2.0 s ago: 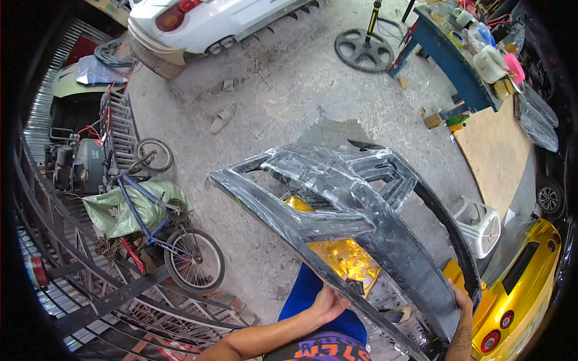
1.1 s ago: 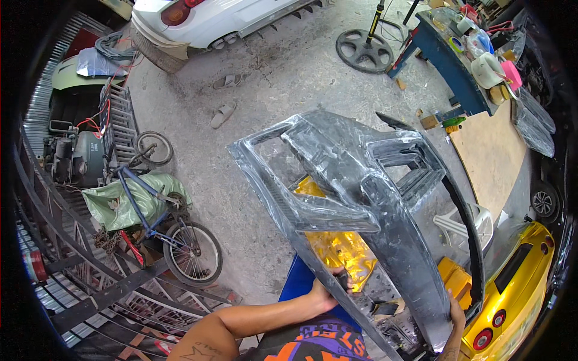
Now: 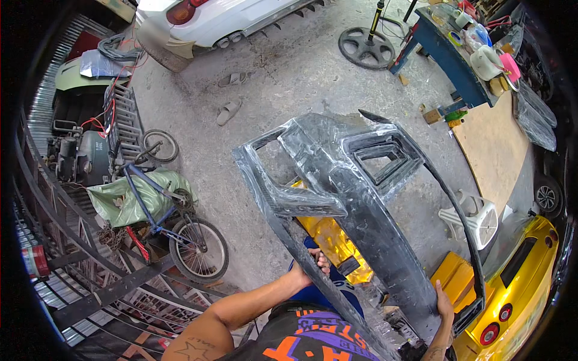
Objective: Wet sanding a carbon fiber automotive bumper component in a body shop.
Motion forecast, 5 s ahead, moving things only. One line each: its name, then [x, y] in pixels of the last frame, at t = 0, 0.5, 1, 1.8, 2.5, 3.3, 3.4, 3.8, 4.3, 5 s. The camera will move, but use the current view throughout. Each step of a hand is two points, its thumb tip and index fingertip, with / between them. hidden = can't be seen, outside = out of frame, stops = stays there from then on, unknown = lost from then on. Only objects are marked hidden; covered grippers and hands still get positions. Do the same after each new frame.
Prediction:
carbon fiber car bumper: [368, 224] [366, 228] [354, 237] [355, 266] [372, 266] [420, 325] stops
small dark piece of sandpaper: [317, 258] [315, 257] hidden hidden [278, 231] [281, 264] [282, 267] [283, 281] outside outside
left hand: [318, 248]/[316, 256] [317, 248]/[315, 255] [309, 255]/[306, 261] [284, 231]/[281, 234] [276, 222]/[282, 227] [306, 255]/[310, 251] [298, 269]/[302, 264] [287, 283]/[293, 275] outside outside
right hand: [439, 281]/[432, 291] [439, 279]/[430, 291] [440, 280]/[433, 297] [424, 276]/[415, 283] [428, 271]/[417, 282] outside/[447, 331] outside/[418, 346] outside outside outside

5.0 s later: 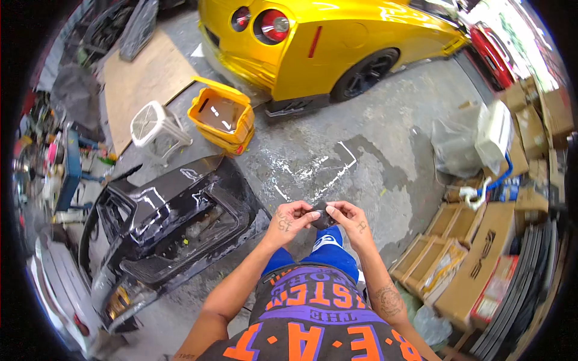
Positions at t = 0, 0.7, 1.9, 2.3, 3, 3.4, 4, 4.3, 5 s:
small dark piece of sandpaper: [322, 217] [288, 137] [233, 111] [211, 163] [220, 191] [220, 192] [223, 188] [220, 193] [242, 162]
left hand: [317, 214]/[315, 213] [282, 136]/[281, 133] [230, 116]/[229, 116] [209, 164]/[206, 162] [224, 207]/[222, 194] [224, 204]/[223, 191] [223, 203]/[223, 192] [220, 206]/[220, 195] [240, 165]/[240, 163]
right hand: [329, 210]/[328, 205] [300, 135]/[295, 138] [289, 115]/[293, 119] [235, 146]/[231, 146] [184, 187]/[186, 178] [183, 188]/[188, 181] [183, 186]/[186, 179] [208, 173]/[207, 161] [245, 171]/[228, 160]

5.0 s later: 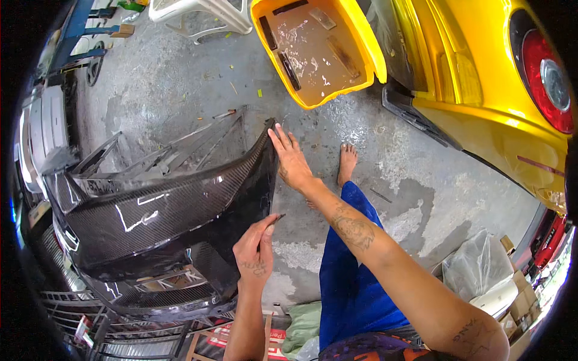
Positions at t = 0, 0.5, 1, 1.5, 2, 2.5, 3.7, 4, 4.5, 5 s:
small dark piece of sandpaper: [278, 218] [259, 183] [289, 183] [246, 133] [242, 134] [238, 134] [252, 135] stops
left hand: [270, 227]/[273, 218] [256, 186]/[255, 181] [289, 181]/[285, 183] [254, 134]/[250, 129] [325, 67]/[327, 56] [252, 133]/[241, 132] [254, 136]/[251, 135] [254, 134]/[252, 132] stops
right hand: [284, 163]/[270, 130] [281, 163]/[273, 128] [297, 176]/[290, 172] [274, 147]/[277, 133] [310, 180]/[315, 165] [260, 168]/[262, 173] [259, 162]/[260, 172] stops

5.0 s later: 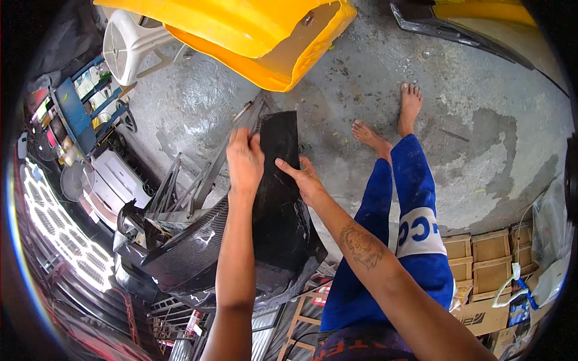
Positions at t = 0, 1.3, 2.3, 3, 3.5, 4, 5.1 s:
small dark piece of sandpaper: [251, 135] [248, 127] [250, 149] [252, 139] [248, 102] [246, 54] [329, 168]
left hand: [253, 134]/[251, 132] [251, 129]/[247, 127] [250, 146]/[248, 144] [249, 143]/[247, 141] [269, 31]/[261, 27] [271, 40]/[270, 43] [314, 177]/[317, 167]
right hand: [277, 159]/[291, 158] [277, 158]/[291, 156] [276, 158]/[289, 157] [275, 158]/[287, 157] [278, 158]/[292, 155] [323, 133]/[328, 123] [343, 154]/[342, 147]

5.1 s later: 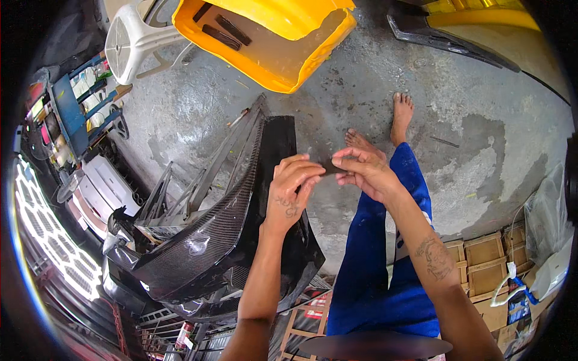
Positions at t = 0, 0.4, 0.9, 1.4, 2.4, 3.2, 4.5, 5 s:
small dark piece of sandpaper: [329, 170] [331, 174] [319, 182] [221, 186] [245, 153] [254, 138] [252, 129] [249, 123]
left hand: [314, 179]/[318, 168] [333, 178]/[326, 166] [321, 174]/[316, 173] [222, 189]/[216, 186] [251, 150]/[244, 152] [254, 135]/[252, 135] [257, 121]/[255, 124] [258, 117]/[255, 119]
right hand: [342, 156]/[340, 151] [335, 167]/[337, 169] [325, 166]/[320, 165] [271, 167]/[263, 136] [270, 182]/[295, 155] stops

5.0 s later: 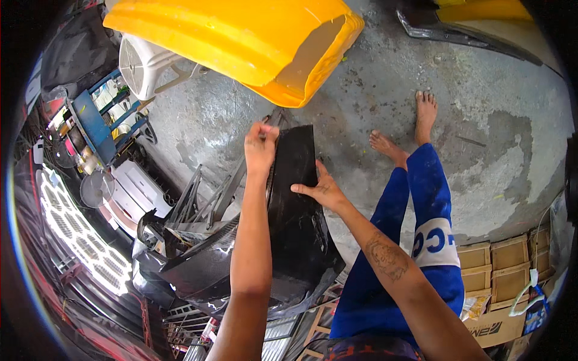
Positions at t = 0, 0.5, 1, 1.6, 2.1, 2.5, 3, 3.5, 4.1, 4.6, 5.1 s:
small dark piece of sandpaper: [266, 134] [255, 129] [267, 131] [260, 132] [265, 130] [263, 131] [261, 131] [289, 150] [340, 187] [316, 232] hidden
left hand: [274, 127]/[271, 129] [264, 123]/[264, 126] [274, 126]/[271, 129] [265, 124]/[263, 128] [271, 125]/[270, 127] [268, 123]/[267, 126] [268, 116]/[266, 120] [290, 47]/[283, 39] [331, 189]/[332, 184] [308, 248]/[310, 232] [235, 261]/[219, 253]
right hand: [290, 189]/[314, 158] [289, 186]/[314, 157] [291, 186]/[315, 158] [291, 187]/[317, 160] [291, 187]/[317, 160] [293, 186]/[318, 157] [290, 186]/[314, 156] [289, 189]/[314, 161] [361, 188]/[349, 171] [324, 226]/[323, 220] [284, 238]/[290, 204]

